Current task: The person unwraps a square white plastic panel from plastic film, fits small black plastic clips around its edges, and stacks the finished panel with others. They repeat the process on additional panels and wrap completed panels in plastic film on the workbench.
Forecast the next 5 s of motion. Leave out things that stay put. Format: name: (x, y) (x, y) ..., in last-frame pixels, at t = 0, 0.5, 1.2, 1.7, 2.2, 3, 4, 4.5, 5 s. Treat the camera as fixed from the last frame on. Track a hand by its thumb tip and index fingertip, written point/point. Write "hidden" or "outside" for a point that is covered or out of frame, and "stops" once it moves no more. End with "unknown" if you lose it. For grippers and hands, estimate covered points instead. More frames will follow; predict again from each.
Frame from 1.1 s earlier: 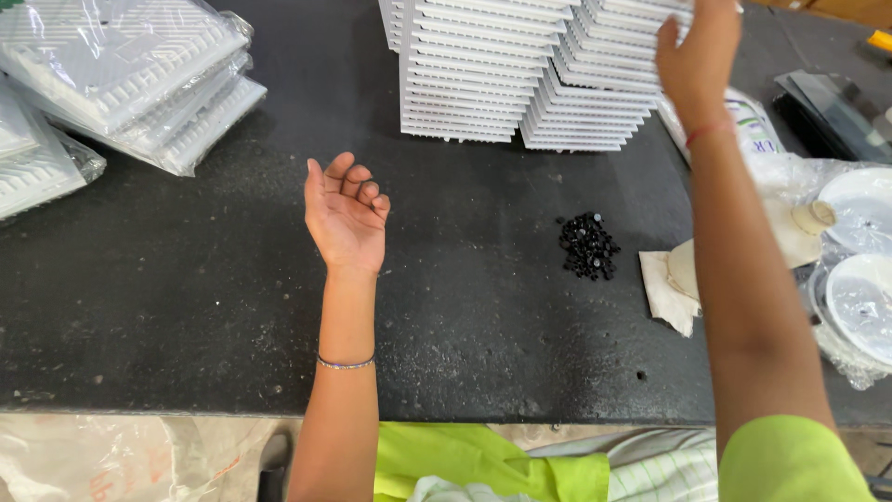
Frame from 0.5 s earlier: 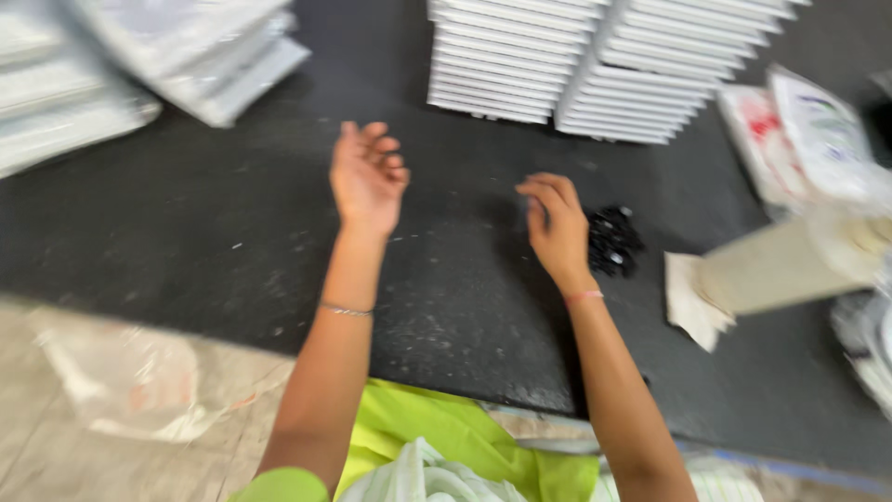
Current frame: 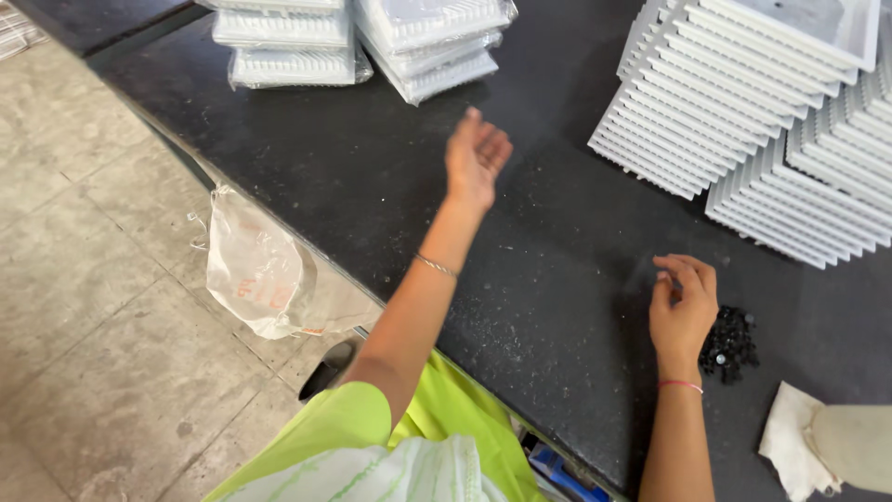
square white panel pack in plastic film: (438, 17) (434, 7) (482, 21) (608, 225) (603, 237) (569, 231) (570, 268) (586, 253) (616, 306)
left hand: (468, 107)/(477, 109) outside/(397, 5) (441, 27)/(415, 24) (533, 232)/(521, 192) (551, 229)/(547, 199) (536, 231)/(522, 195) (578, 235)/(584, 214) (574, 230)/(582, 205) (595, 317)/(610, 282)
right hand: (666, 274)/(659, 261) (665, 278)/(659, 266) (659, 282)/(654, 272) (630, 291)/(642, 256) (657, 297)/(652, 264) (635, 293)/(632, 290) (598, 248)/(611, 221) (614, 256)/(617, 249) (598, 338)/(647, 287)

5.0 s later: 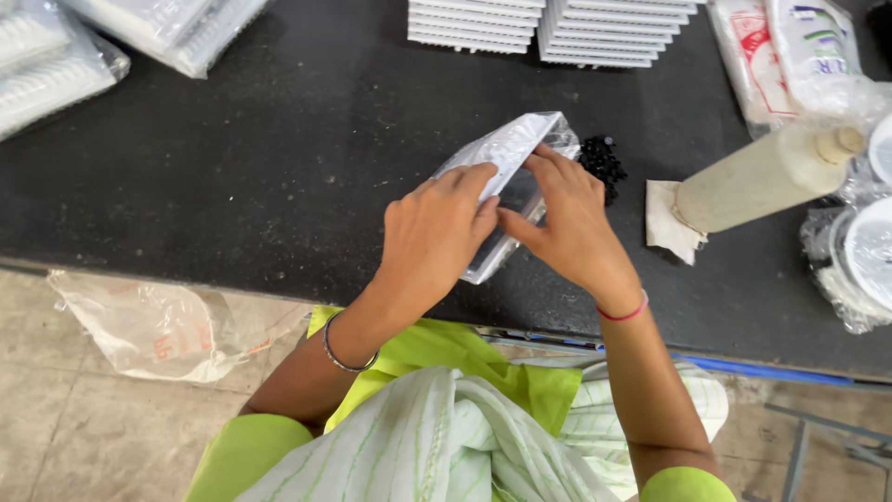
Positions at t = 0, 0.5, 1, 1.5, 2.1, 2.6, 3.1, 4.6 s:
square white panel pack in plastic film: (507, 184) (478, 209) (450, 197) (397, 162) (406, 161) (403, 165) (408, 176) (434, 180)
left hand: (492, 204)/(490, 170) (487, 269)/(512, 220) (464, 269)/(486, 219) (431, 224)/(439, 172) (455, 217)/(467, 179) (451, 219)/(463, 185) (456, 240)/(463, 192) (392, 164)/(391, 153)
right hand: (504, 217)/(522, 157) (496, 252)/(535, 198) (487, 222)/(506, 198) (458, 180)/(461, 161) (495, 155)/(442, 174) (491, 204)/(479, 188) (496, 205)/(494, 204) (533, 225)/(539, 208)

